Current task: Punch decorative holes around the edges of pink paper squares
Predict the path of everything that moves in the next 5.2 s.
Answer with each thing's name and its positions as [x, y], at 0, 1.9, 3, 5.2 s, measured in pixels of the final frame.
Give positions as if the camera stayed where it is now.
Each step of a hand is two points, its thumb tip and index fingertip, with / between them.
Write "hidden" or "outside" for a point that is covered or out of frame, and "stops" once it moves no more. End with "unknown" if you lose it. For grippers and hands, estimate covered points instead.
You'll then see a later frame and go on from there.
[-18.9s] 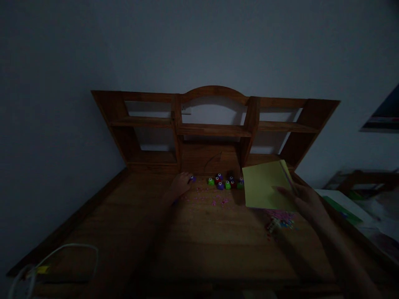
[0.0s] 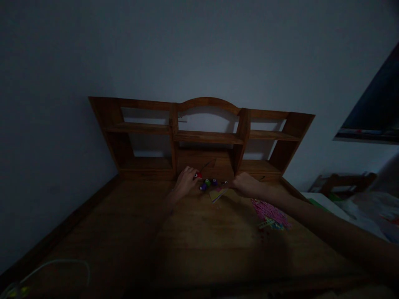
stack of yellow paper: [218, 194] [224, 190] [228, 201] [266, 198]
red craft punch: [198, 176] hidden [200, 190] hidden
right hand: [237, 187]/[232, 190] [238, 188]/[236, 189] [237, 194]/[233, 196] [283, 202]/[280, 201]

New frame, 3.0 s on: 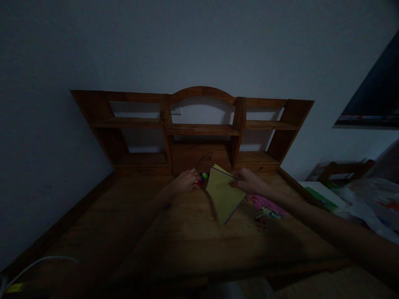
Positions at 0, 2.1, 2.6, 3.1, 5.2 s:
stack of yellow paper: [224, 193] [264, 189] [264, 186] [276, 172] hidden
red craft punch: [196, 184] hidden [211, 190] hidden [209, 188]
right hand: [233, 186]/[229, 188] [279, 192]/[276, 191] [276, 188]/[274, 187] [286, 177]/[288, 175] unknown

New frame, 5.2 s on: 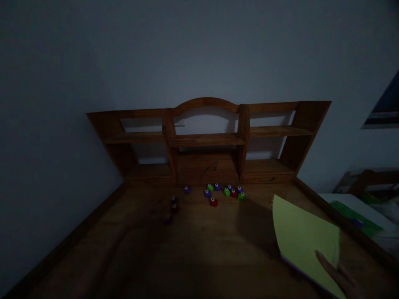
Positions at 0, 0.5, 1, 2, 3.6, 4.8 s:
stack of yellow paper: hidden [263, 233] [209, 238] [208, 247] stops
pink paper square: hidden hidden [206, 236] [210, 240] [202, 201] [218, 193]

